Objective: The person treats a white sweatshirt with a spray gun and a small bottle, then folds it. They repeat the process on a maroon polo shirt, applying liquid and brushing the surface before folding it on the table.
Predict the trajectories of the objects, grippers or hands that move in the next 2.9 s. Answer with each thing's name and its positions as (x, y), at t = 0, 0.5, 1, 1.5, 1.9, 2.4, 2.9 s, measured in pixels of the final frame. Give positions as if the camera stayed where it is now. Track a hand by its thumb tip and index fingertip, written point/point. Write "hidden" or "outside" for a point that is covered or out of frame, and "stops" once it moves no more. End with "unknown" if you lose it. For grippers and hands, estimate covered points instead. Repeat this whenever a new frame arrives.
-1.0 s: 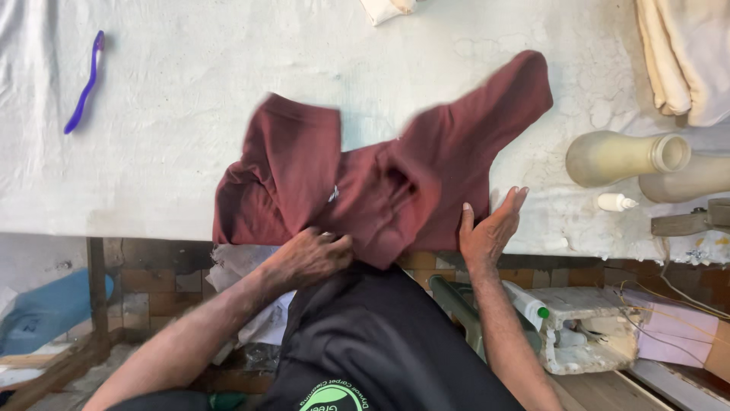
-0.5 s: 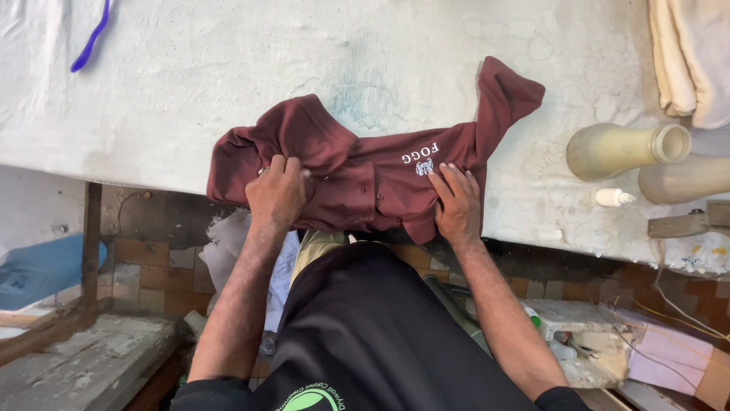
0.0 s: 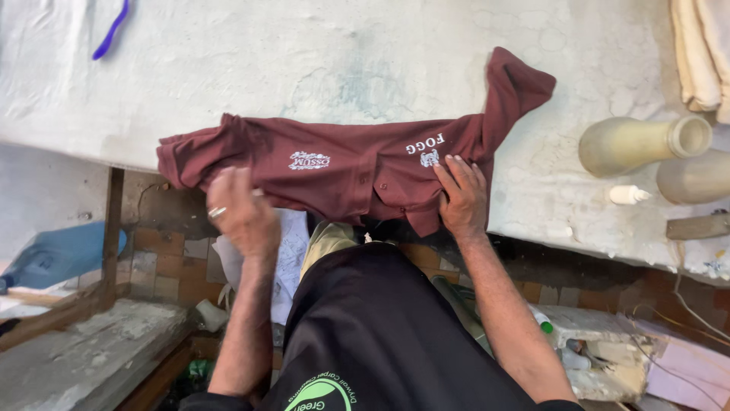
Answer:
maroon polo shirt: (359, 169) (359, 167) (358, 166) (362, 170) (363, 173) (345, 168) (357, 107)
left hand: (254, 192)/(235, 171) (323, 202)/(321, 180) (319, 204)/(315, 182) (225, 175)/(222, 183) (215, 176)/(226, 171) (129, 102)/(151, 102) (241, 141)/(215, 120)
right hand: (444, 187)/(437, 164) (448, 185)/(438, 163) (447, 186)/(441, 161) (480, 153)/(493, 150) (490, 149)/(481, 152) (552, 108)/(518, 100) (465, 169)/(495, 150)

